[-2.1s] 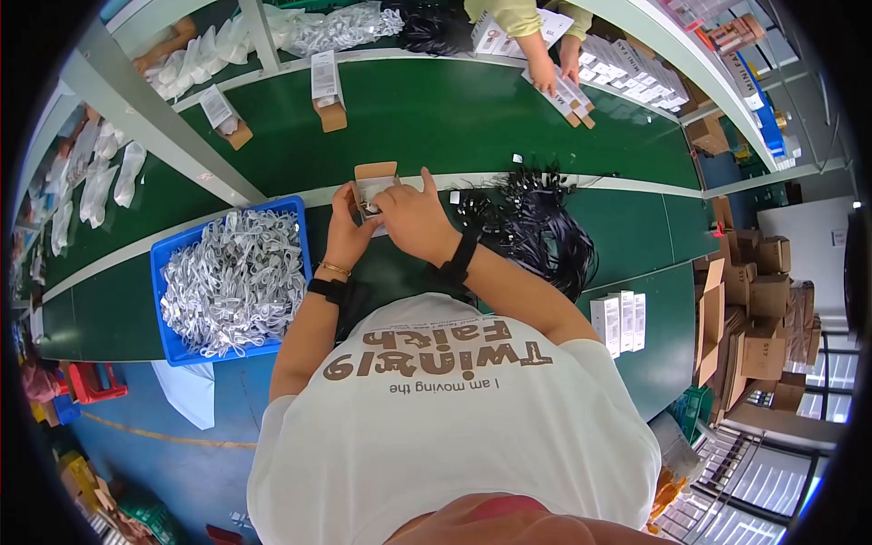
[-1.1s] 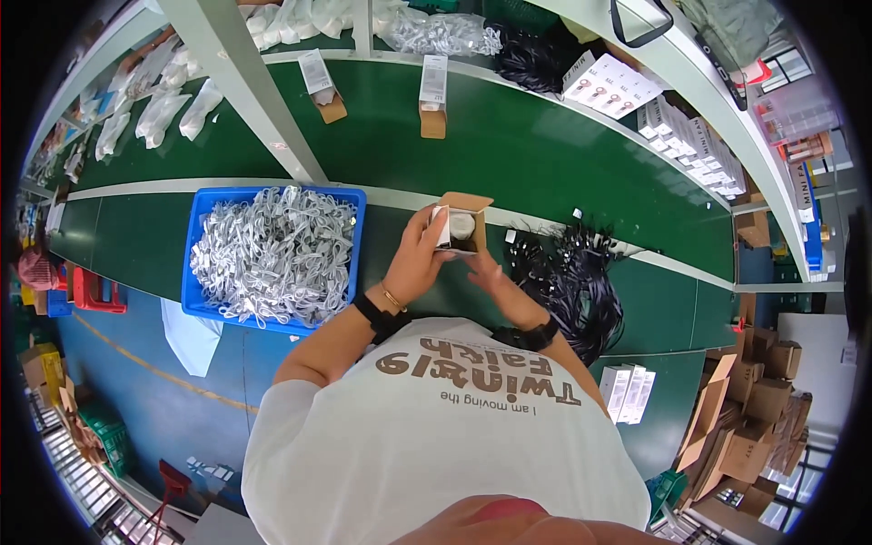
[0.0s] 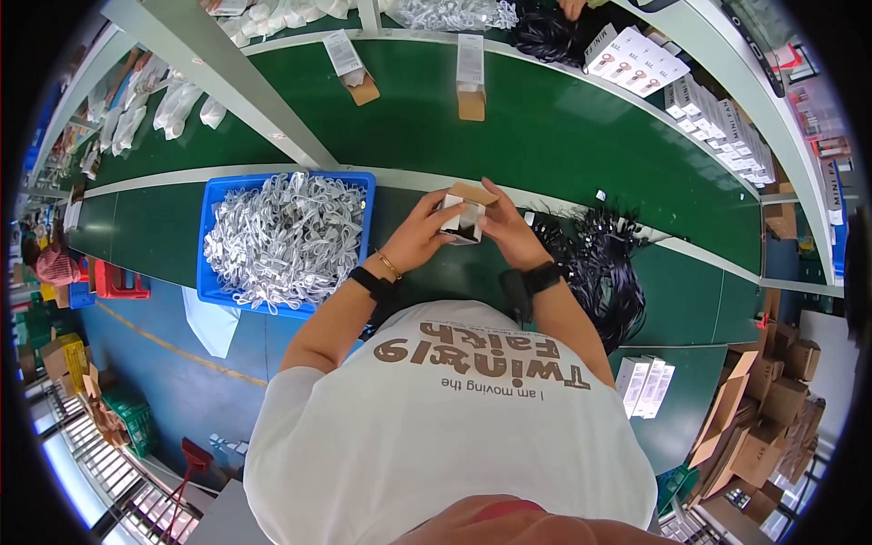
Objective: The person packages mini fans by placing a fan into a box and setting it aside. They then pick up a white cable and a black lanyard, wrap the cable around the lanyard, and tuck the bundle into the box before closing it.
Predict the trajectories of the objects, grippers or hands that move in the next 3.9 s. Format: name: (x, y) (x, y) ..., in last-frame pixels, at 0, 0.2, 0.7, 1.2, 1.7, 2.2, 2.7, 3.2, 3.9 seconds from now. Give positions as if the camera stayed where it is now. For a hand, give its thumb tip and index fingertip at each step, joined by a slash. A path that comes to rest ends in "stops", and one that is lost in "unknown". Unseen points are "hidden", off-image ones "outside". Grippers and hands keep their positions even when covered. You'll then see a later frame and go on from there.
white mini fan box: (465, 217) (459, 218) (454, 219) (454, 221) (491, 216) (630, 363) (623, 390) stops
white mini fan box: hidden hidden (319, 74) (319, 74) (319, 74) (319, 74) (319, 74) (319, 74) (349, 93)
left hand: (449, 239)/(464, 205) (446, 237)/(453, 202) (443, 238)/(440, 194) (442, 237)/(439, 193) (467, 225)/(470, 187) (581, 283)/(585, 272) (587, 283)/(590, 276) (513, 295)/(517, 292) (361, 97)/(338, 94)
right hand: (482, 213)/(473, 191) (472, 224)/(464, 195) (463, 230)/(448, 214) (458, 244)/(447, 221) (469, 248)/(485, 216) (621, 363)/(642, 348) (608, 283)/(623, 263) (654, 261)/(650, 256) (585, 182)/(585, 167)

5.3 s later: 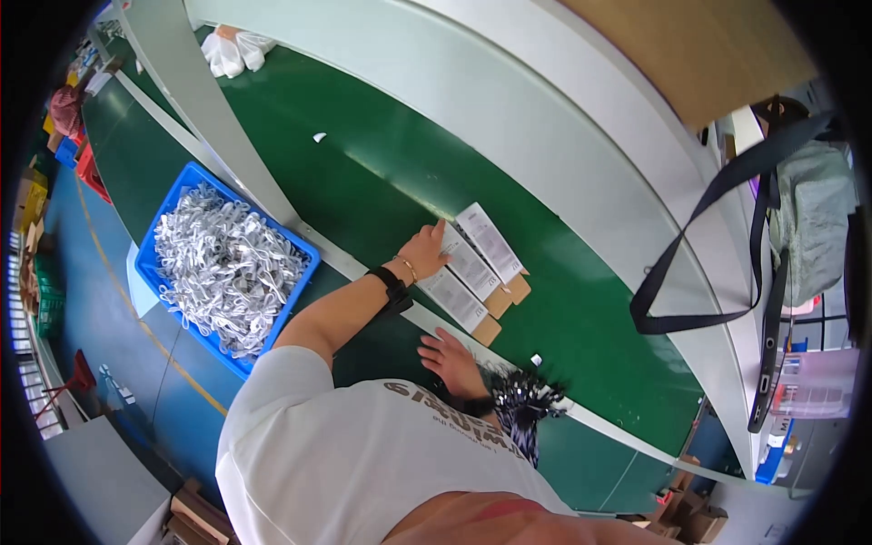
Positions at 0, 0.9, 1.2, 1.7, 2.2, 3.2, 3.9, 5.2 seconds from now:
white mini fan box: (492, 248) (469, 236) (385, 303) (353, 328) stops
white mini fan box: (471, 270) (482, 272) (423, 336) (388, 359) stops
white mini fan box: (458, 304) (487, 310) (458, 367) (426, 384) stops
black lanyard: hidden hidden hidden hidden hidden (505, 517) (530, 474) (404, 421)
left hand: (447, 257)/(441, 232) (460, 253)/(444, 236) (380, 337)/(366, 297) (330, 346)/(326, 315) (372, 402)/(385, 394) (455, 499)/(488, 488) (430, 456)/(433, 451) (356, 403)/(354, 393)
right hand: (443, 345)/(434, 332) (491, 322)/(493, 308) (444, 383)/(456, 359) (479, 413)/(492, 398) (480, 440)/(482, 435) outside/(561, 505) (590, 482)/(627, 464) (446, 447)/(443, 446)

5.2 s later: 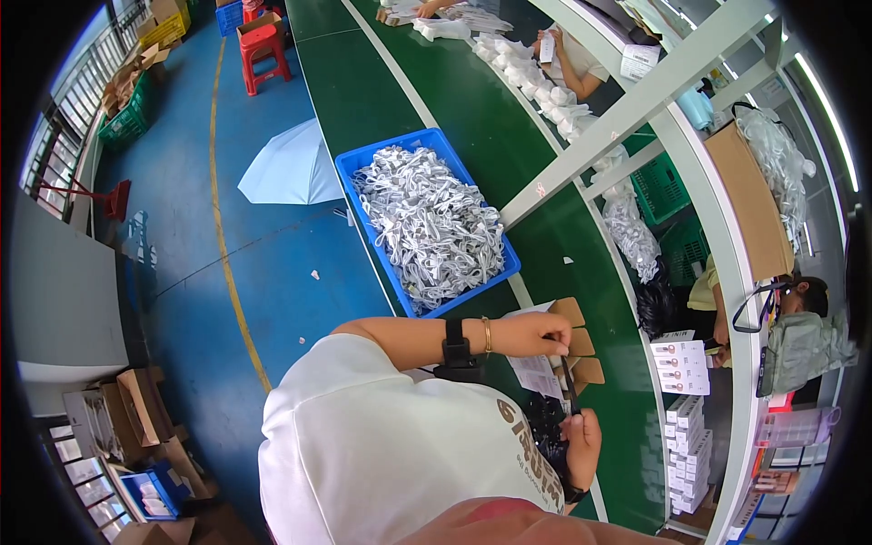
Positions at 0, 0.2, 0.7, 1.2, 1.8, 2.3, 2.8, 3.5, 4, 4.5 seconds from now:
white mini fan box: (556, 375) (556, 375) (556, 375) (556, 375) (556, 375) (556, 375) (556, 375) (565, 400) (556, 413) (554, 420)
black lanyard: (570, 386) (564, 391) (581, 406) (586, 420) (561, 369) (554, 413) (569, 382) (556, 396) (555, 417) hidden
coiled white cable: hidden hidden hidden hidden (566, 373) (562, 420) (572, 384) (559, 395) (559, 416) hidden
left hand: (562, 358)/(560, 352) (555, 359)/(554, 354) (535, 379)/(533, 378) (477, 226)/(481, 223) (556, 375)/(565, 362) (533, 425)/(535, 422) (557, 402)/(567, 395) (542, 398)/(575, 378) (541, 415)/(579, 400) (532, 418)/(573, 403)
right hand: (572, 420)/(568, 419) (573, 416)/(571, 417) (618, 421)/(605, 416) (584, 423)/(584, 409) (564, 371)/(563, 366) (555, 394)/(556, 388) (562, 393)/(559, 383) (554, 406)/(559, 400) (548, 424)/(552, 420) (547, 422)/(551, 419)

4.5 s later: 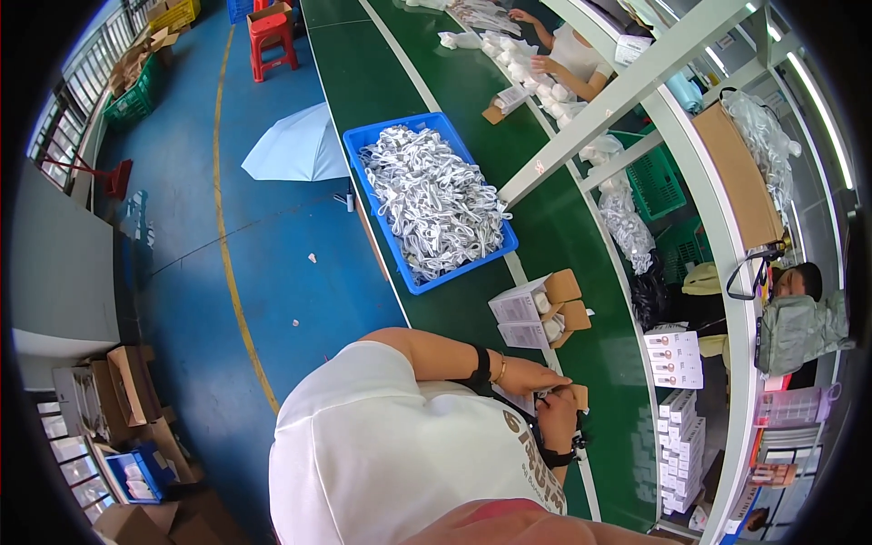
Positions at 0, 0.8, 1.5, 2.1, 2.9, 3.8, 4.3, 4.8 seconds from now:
white mini fan box: (550, 399) (541, 394) (536, 387) (540, 393) (545, 406) (473, 535) outside outside
left hand: (527, 397)/(570, 381) (524, 391)/(549, 384) (512, 388)/(548, 378) (512, 399)/(548, 374) (511, 391)/(550, 378) (500, 367)/(512, 362) (481, 347)/(493, 342) (480, 353)/(490, 347)
right hand: (543, 402)/(546, 399) (539, 408)/(546, 396) (515, 400)/(536, 389) (524, 402)/(539, 387) (529, 398)/(556, 397) (462, 530)/(479, 524) outside outside

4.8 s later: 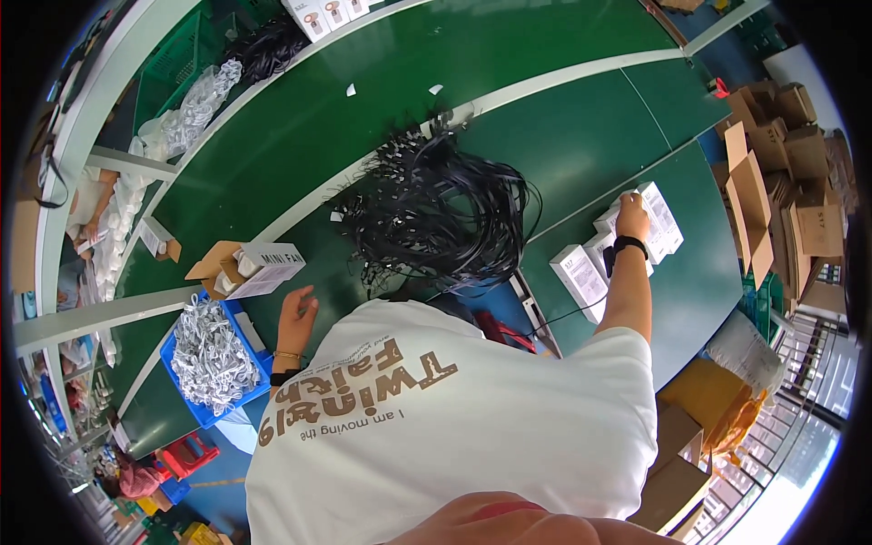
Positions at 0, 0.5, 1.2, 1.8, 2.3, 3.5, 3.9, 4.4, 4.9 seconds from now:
black lanyard: hidden hidden (279, 300) (281, 272) (286, 310) (282, 270) (260, 270) (266, 300) (263, 290)
coiled white cable: hidden hidden hidden hidden hidden hidden (217, 312) (268, 293) (262, 278)
left hand: (315, 303)/(310, 288) (312, 302)/(309, 287) (334, 293)/(349, 259) (253, 307)/(272, 295) (276, 310)/(275, 292) (219, 342)/(216, 336) (215, 325)/(210, 311) (265, 312)/(264, 302) (256, 305)/(248, 297)
right hand: (627, 207)/(624, 198) (502, 194)/(509, 183) (273, 293)/(250, 290) (322, 209)/(330, 89) (301, 335)/(257, 292) (285, 268)/(277, 269) (261, 277)/(257, 277) (277, 302)/(274, 297) (288, 297)/(284, 291)

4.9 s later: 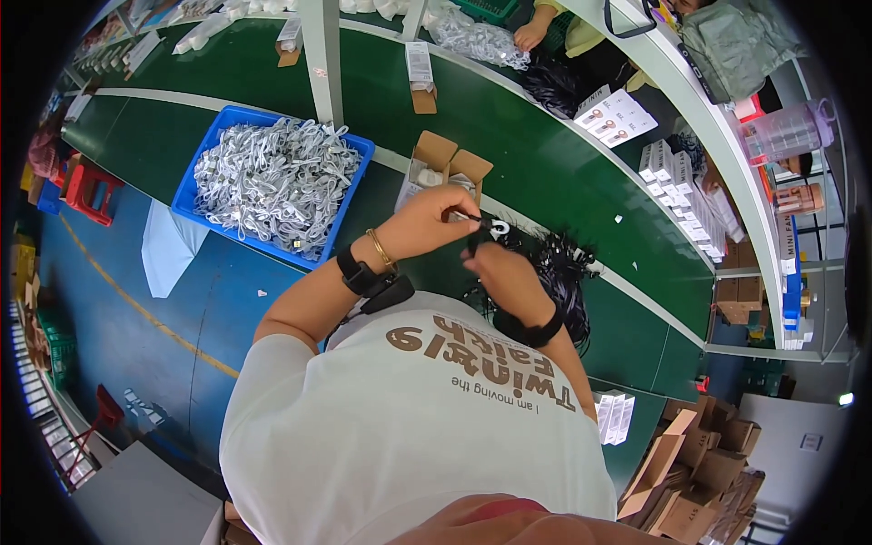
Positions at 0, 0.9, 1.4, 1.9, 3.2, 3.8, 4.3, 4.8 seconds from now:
white mini fan box: (463, 183) (458, 190) (473, 225) (482, 227) (473, 233) (468, 231) (466, 216) (611, 322)
black lanyard: (481, 232) (485, 188) (489, 228) (487, 228) hidden hidden hidden hidden
coiled white cable: (495, 226) (496, 187) hidden hidden hidden hidden hidden hidden
left hand: (472, 234)/(474, 222) (445, 242)/(459, 214) (461, 235)/(470, 191) (471, 248)/(479, 200) (460, 246)/(468, 209) (459, 244)/(468, 205) (458, 229)/(463, 193) (477, 246)/(487, 221)
right hand: (482, 255)/(482, 248) (477, 193)/(482, 173) (472, 248)/(472, 236) (482, 239)/(484, 228) (488, 243)/(487, 220) (483, 243)/(469, 224) (461, 249)/(478, 216) (620, 327)/(645, 331)

